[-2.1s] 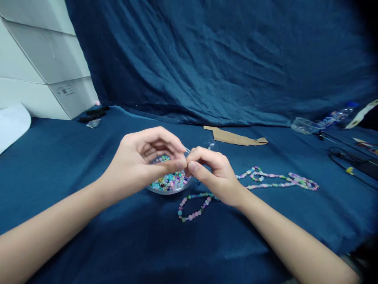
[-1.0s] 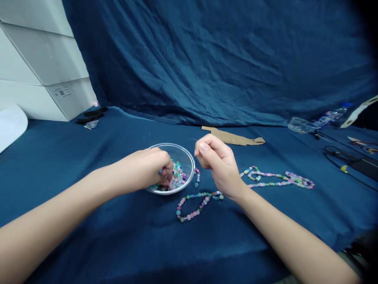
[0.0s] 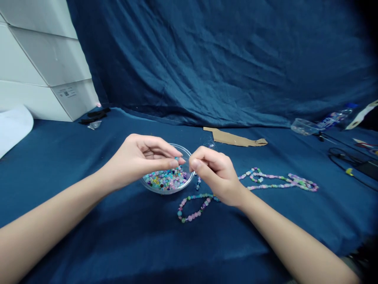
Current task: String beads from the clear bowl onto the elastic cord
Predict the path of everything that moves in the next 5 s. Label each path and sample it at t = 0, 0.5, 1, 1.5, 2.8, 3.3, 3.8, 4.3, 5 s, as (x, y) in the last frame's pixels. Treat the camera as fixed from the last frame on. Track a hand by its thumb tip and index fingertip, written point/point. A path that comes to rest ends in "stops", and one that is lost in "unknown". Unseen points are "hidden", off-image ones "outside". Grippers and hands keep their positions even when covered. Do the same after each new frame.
small pale bead: hidden hidden hidden hidden hidden (183, 158) (177, 162) (179, 164) hidden
left hand: (181, 165)/(182, 157) (180, 165)/(179, 157) (180, 166)/(178, 157) (180, 167)/(180, 159) (170, 158)/(168, 163) (186, 161)/(182, 155) (181, 169)/(178, 160) (181, 174)/(179, 163) (180, 165)/(178, 156)
right hand: (191, 164)/(191, 173) (189, 166)/(189, 175) (189, 165)/(186, 174) (185, 167)/(188, 175) (203, 143)/(201, 162) (200, 149)/(200, 168) (193, 164)/(196, 183) (184, 169)/(189, 187) (183, 167)/(181, 173)

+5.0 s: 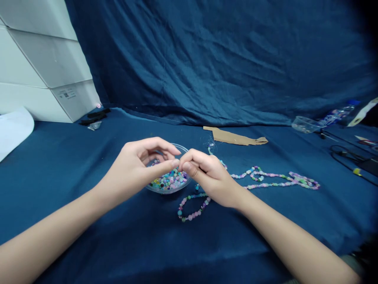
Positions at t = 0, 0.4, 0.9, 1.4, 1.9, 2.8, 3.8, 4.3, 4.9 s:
clear elastic cord with beads: (197, 186) (199, 183) (199, 183) (198, 186) (200, 179) (196, 178) (198, 186) (200, 178) (199, 178)
left hand: (179, 164)/(177, 156) (186, 182)/(191, 161) (182, 180)/(184, 170) (175, 169)/(171, 171) (159, 170)/(161, 171) (182, 174)/(177, 163) (182, 173)/(176, 153) (178, 162)/(177, 162) (170, 174)/(170, 176)
right hand: (182, 166)/(180, 173) (188, 160)/(188, 160) (189, 159)/(188, 159) (181, 167)/(180, 170) (187, 156)/(185, 166) (194, 160)/(191, 167) (185, 168)/(179, 162) (200, 149)/(198, 161) (196, 149)/(195, 162)

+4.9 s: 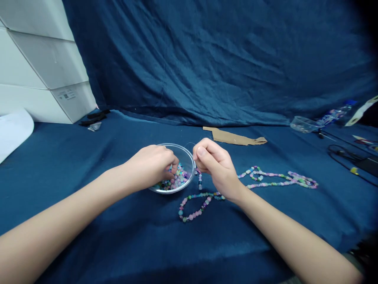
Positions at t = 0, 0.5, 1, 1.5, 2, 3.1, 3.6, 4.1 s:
left hand: (171, 175)/(171, 176) (184, 175)/(174, 166) (183, 172)/(184, 159) (183, 171)/(184, 159) (183, 169)/(185, 158) (176, 170)/(178, 168) (183, 169)/(183, 169) (182, 169)/(180, 159)
right hand: (196, 149)/(196, 162) (197, 155)/(197, 167) (194, 163)/(195, 173) (193, 165)/(193, 174) (190, 166)/(195, 175) (207, 144)/(204, 161) (201, 149)/(202, 165) (198, 161)/(201, 176)

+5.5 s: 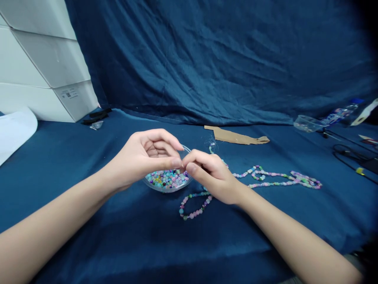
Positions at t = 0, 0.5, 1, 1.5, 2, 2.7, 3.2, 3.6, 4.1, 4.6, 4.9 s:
clear elastic cord with beads: (204, 188) (201, 176) (201, 178) (201, 178) (200, 182) (201, 182) (201, 182) (201, 182) (201, 181) (202, 186) (203, 187)
left hand: (183, 163)/(180, 151) (178, 173)/(183, 169) (178, 172)/(176, 174) (184, 162)/(182, 160) (181, 169)/(179, 161) (179, 163)/(182, 163) (179, 162)/(182, 164) (179, 163)/(181, 165) (179, 162)/(180, 163) (181, 168)/(181, 162) (181, 171)/(179, 164)
right hand: (186, 169)/(184, 175) (208, 136)/(206, 151) (201, 142)/(201, 158) (200, 153)/(196, 166) (196, 159)/(193, 175) (197, 159)/(194, 174) (196, 160)/(194, 175) (195, 158)/(195, 174) (196, 157)/(195, 173) (189, 166)/(192, 176) (191, 163)/(189, 171)

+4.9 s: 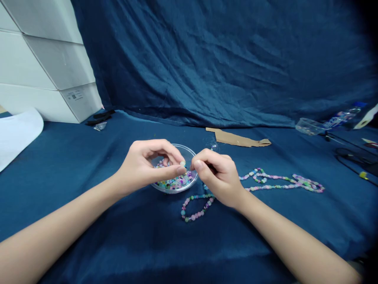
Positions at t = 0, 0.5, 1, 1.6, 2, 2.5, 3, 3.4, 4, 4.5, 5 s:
clear elastic cord with beads: (206, 188) (206, 189) (206, 190) (205, 190) (205, 188) (205, 190) (205, 189) (204, 189) (204, 180) (207, 179) (207, 179)
left hand: (184, 172)/(182, 165) (187, 174)/(184, 165) (189, 170)/(186, 168) (191, 168)/(189, 161) (190, 162)/(190, 156) (187, 162)/(189, 154) (189, 163)/(187, 159) (187, 153)/(184, 157) (192, 139)/(187, 143) (178, 170)/(178, 169) (173, 170)/(174, 172)
right hand: (193, 164)/(192, 173) (190, 166)/(186, 172) (188, 164)/(190, 173) (187, 162)/(197, 176) (190, 158)/(193, 172) (189, 162)/(196, 175) (189, 161)/(195, 174) (188, 162)/(195, 174) (206, 147)/(197, 158) (197, 147)/(196, 159) (196, 146)/(195, 158)

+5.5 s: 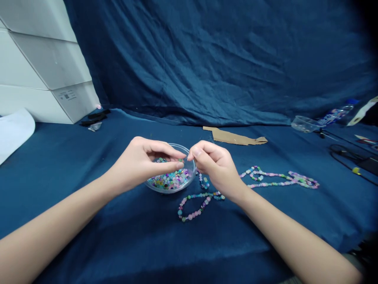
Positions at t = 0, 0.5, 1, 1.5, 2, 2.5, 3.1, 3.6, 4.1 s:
left hand: (185, 167)/(187, 160) (182, 169)/(185, 160) (184, 172)/(182, 161) (185, 170)/(182, 161) (183, 169)/(180, 152) (181, 155)/(179, 151) (167, 166)/(164, 168) (186, 168)/(188, 160) (186, 170)/(189, 160)
right hand: (193, 148)/(189, 162) (192, 151)/(187, 163) (191, 150)/(186, 163) (188, 151)/(188, 164) (186, 153)/(183, 165) (197, 147)/(195, 164) (200, 141)/(201, 157) (197, 154)/(199, 169) (191, 160)/(192, 171)

